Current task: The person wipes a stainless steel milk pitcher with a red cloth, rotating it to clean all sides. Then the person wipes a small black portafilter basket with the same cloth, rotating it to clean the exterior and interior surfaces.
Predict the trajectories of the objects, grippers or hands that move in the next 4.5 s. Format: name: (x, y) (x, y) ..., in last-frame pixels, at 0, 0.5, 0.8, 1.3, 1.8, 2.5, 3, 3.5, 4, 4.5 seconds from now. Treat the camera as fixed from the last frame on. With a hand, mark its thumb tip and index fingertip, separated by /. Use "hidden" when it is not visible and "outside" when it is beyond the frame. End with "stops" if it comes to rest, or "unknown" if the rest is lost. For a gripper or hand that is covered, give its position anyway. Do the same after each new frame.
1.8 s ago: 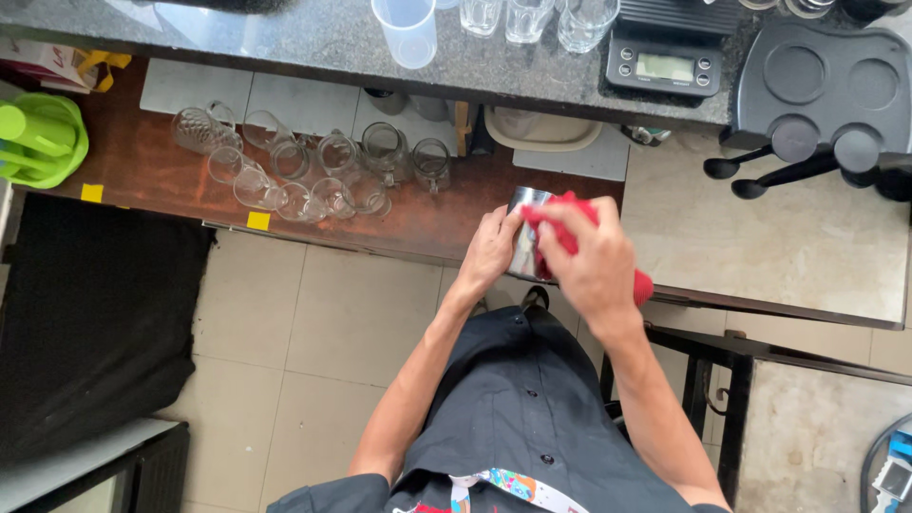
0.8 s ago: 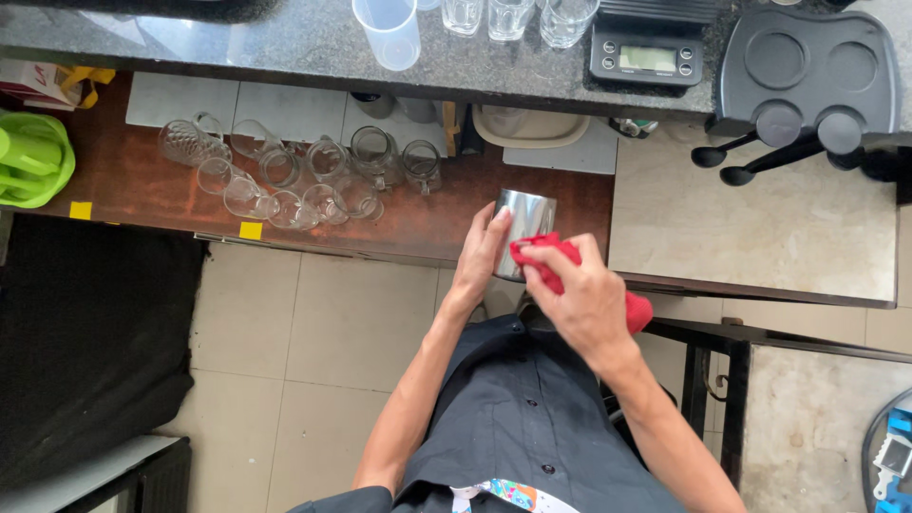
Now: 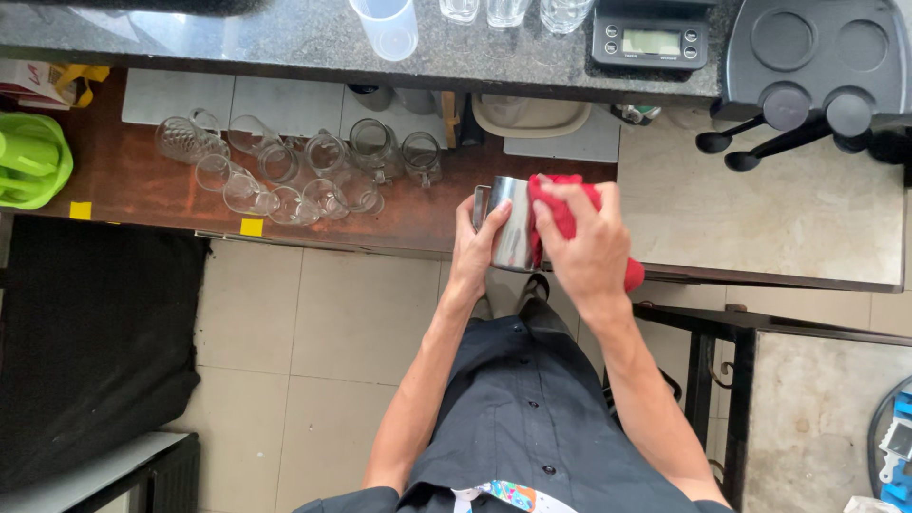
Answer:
stainless steel milk pitcher: (516, 224) (528, 226) (536, 226) (538, 223) (539, 226) (525, 220) (529, 221) (549, 235) (570, 229) (583, 227)
red cloth: (567, 211) (572, 205) (542, 273) (540, 269) (567, 236) (544, 263) (555, 233) (584, 279) (625, 269) (651, 271)
left hand: (503, 205)/(487, 193) (507, 202)/(507, 198) (512, 208)/(498, 198) (518, 213)/(497, 207) (491, 198)/(503, 216) (500, 210)/(510, 224) (522, 221)/(519, 229) (545, 229)/(507, 199) (557, 206)/(542, 197) (575, 200)/(568, 197)
right hand: (538, 208)/(549, 191) (545, 194)/(554, 177) (513, 273)/(520, 254) (512, 269)/(520, 250) (537, 233)/(546, 216) (520, 263)/(524, 245) (530, 228)/(537, 210) (558, 232)/(558, 223) (611, 222)/(606, 217) (627, 242)/(628, 227)

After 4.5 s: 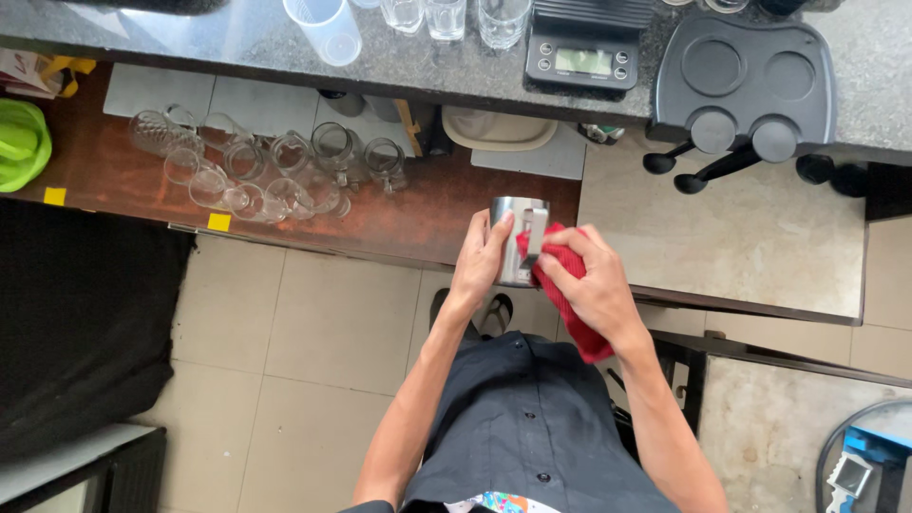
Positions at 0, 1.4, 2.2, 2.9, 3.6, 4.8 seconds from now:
stainless steel milk pitcher: (517, 241) (514, 239) (515, 238) (517, 225) (522, 219) (538, 227)
red cloth: (569, 285) (562, 263) (574, 296) (574, 293) (567, 272) (591, 231)
left hand: (506, 215)/(506, 211) (506, 215)/(493, 218) (510, 213)/(497, 206) (504, 210)/(481, 207) (523, 223)/(485, 198) (520, 233)/(512, 234)
right hand: (546, 256)/(548, 242) (547, 223)/(554, 213) (560, 255)/(550, 246) (577, 258)/(578, 247) (552, 256)/(563, 243) (570, 223)/(585, 210)

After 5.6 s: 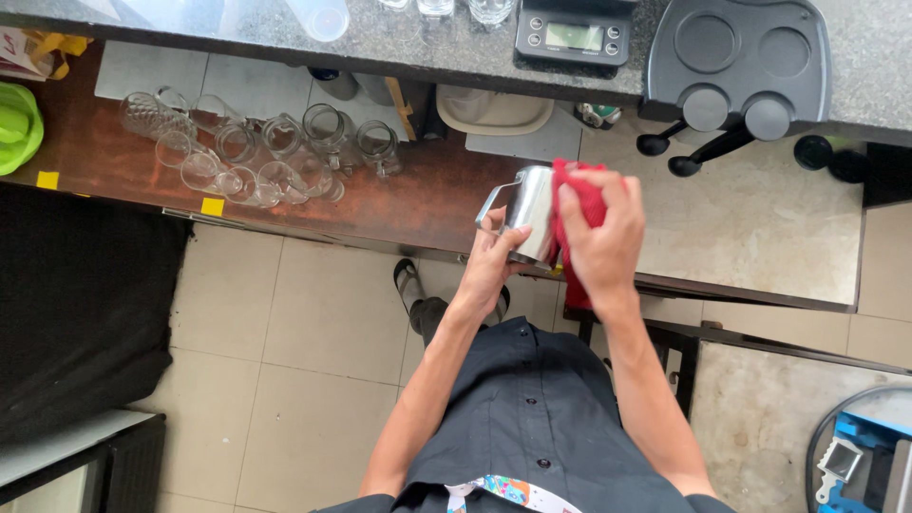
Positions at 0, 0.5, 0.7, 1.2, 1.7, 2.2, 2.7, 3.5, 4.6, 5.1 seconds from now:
stainless steel milk pitcher: (536, 215) (540, 218) (534, 208) (521, 208) (487, 198) (448, 179) (429, 170) (434, 148) (431, 163) (420, 169)
red cloth: (579, 217) (590, 217) (546, 262) (522, 263) (483, 242) (441, 227) (432, 200) (424, 204) (455, 172) (425, 201)
left hand: (522, 228)/(515, 210) (510, 216)/(518, 216) (497, 211)/(506, 212) (487, 210)/(497, 209) (451, 198)/(463, 191) (424, 188)/(425, 181) (406, 182)/(411, 175) (405, 157)/(419, 148) (388, 161)/(433, 158) (376, 165)/(428, 155)
right hand: (566, 188)/(578, 175) (577, 180)/(590, 166) (527, 253)/(538, 236) (501, 253)/(508, 235) (462, 227)/(473, 211) (419, 217)/(430, 198) (412, 180)/(425, 167) (408, 186)/(422, 168) (451, 146)/(467, 137) (417, 188)/(430, 178)

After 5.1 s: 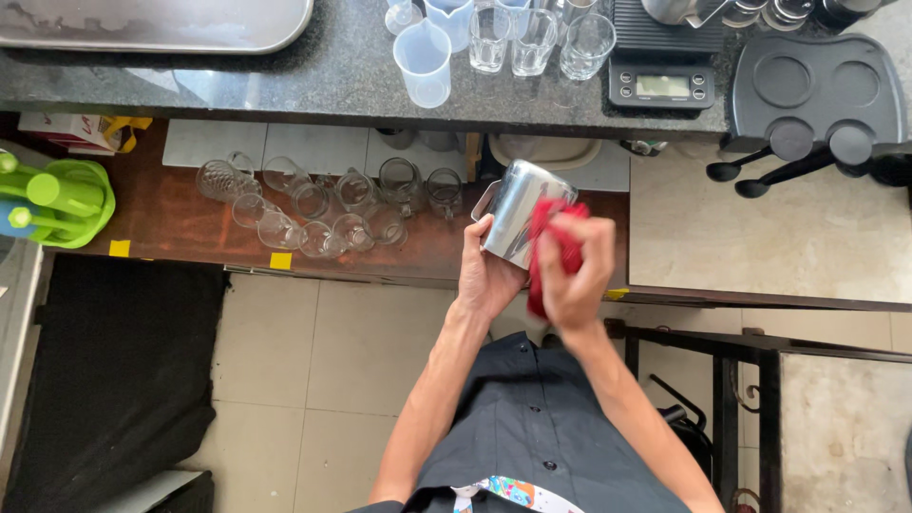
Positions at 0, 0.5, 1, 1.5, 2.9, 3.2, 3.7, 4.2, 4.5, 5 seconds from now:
stainless steel milk pitcher: (524, 215) (510, 230) (507, 249) (509, 245) (503, 251) (503, 248) (517, 251) (518, 259) (510, 255) (509, 255)
red cloth: (553, 248) (577, 268) (567, 253) (571, 252) (557, 286) (558, 266) (584, 265) (575, 279) (563, 311) (557, 319)
left hand: (485, 215)/(528, 201) (468, 224)/(518, 229) (471, 232)/(494, 212) (477, 233)/(485, 199) (496, 221)/(482, 201) (490, 214)/(480, 197) (478, 209)/(502, 206) (499, 221)/(506, 205) (488, 219)/(500, 202) (482, 215)/(507, 199)
right hand: (545, 236)/(557, 226) (575, 218)/(570, 206) (554, 213)/(562, 200) (565, 211)/(572, 203) (527, 282)/(537, 269) (533, 258)/(543, 243) (568, 246)/(583, 234) (580, 233)/(585, 223) (567, 265)/(563, 257) (550, 270)/(551, 264)

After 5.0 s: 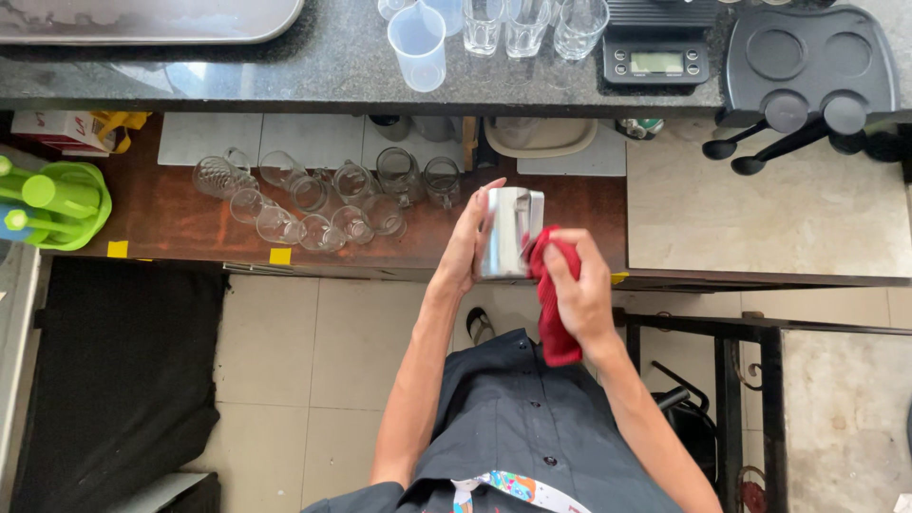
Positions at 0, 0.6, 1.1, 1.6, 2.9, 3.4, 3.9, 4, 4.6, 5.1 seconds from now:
stainless steel milk pitcher: (507, 234) (517, 247) (512, 244) (501, 238) (497, 234) (504, 229) (501, 238) (501, 236) (502, 197) (515, 203)
red cloth: (557, 295) (564, 263) (559, 275) (555, 301) (551, 284) (542, 304) (534, 297) (534, 307) (519, 299) (531, 272)
left hand: (480, 193)/(504, 179) (506, 218)/(524, 196) (495, 214)/(520, 191) (468, 211)/(520, 205) (461, 203)/(511, 202) (465, 198)/(497, 190) (464, 210)/(489, 209) (462, 209)/(486, 206) (461, 219)/(489, 213) (469, 210)/(497, 200)
right hand: (550, 246)/(550, 240) (553, 214)/(556, 207) (547, 233)/(552, 224) (544, 257)/(546, 247) (558, 226)/(544, 225) (555, 246)/(541, 244) (552, 238)/(541, 236) (553, 251)/(543, 248) (525, 249)/(527, 243) (515, 257)/(526, 243)

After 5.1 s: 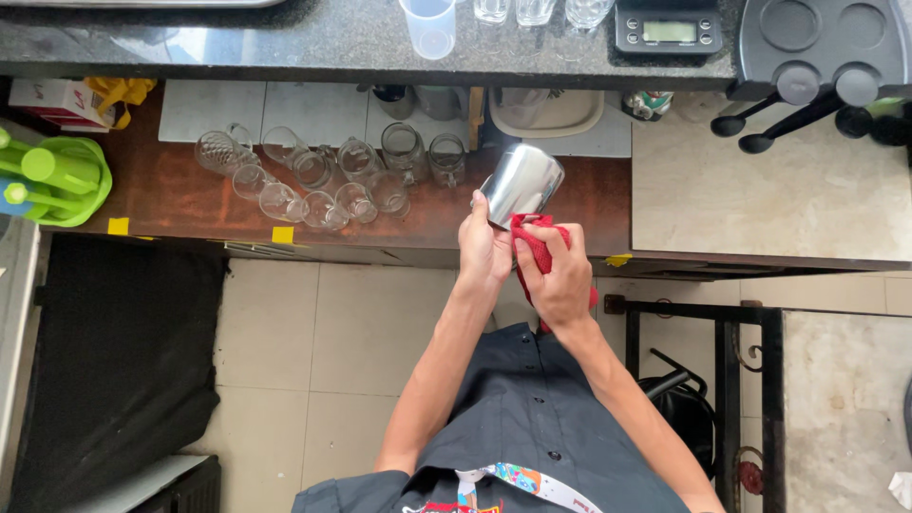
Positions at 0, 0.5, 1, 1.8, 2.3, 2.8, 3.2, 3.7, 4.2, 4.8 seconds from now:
stainless steel milk pitcher: (520, 187) (535, 198) (550, 212) (635, 214) (651, 224) (670, 229) (671, 225) (676, 220) (674, 218) (654, 209)
red cloth: (537, 254) (540, 260) (578, 254) (682, 247) (726, 259) (738, 222) (728, 211) (722, 226) (748, 259) (735, 249)
left hand: (474, 193)/(501, 183) (500, 195)/(523, 198) (548, 203)/(554, 210) (627, 177)/(618, 220) (648, 174)/(625, 220) (665, 175)/(644, 218) (683, 172)/(656, 213) (689, 171)/(654, 208) (679, 176)/(656, 207) (668, 203)/(631, 176)
right hand: (522, 238)/(533, 224) (526, 244)/(535, 231) (566, 226)/(576, 216) (640, 242)/(647, 229) (704, 217)/(706, 209) (704, 215)/(716, 204) (710, 197)/(725, 183) (735, 166)/(725, 163) (718, 221)/(704, 211) (747, 183)/(714, 184)

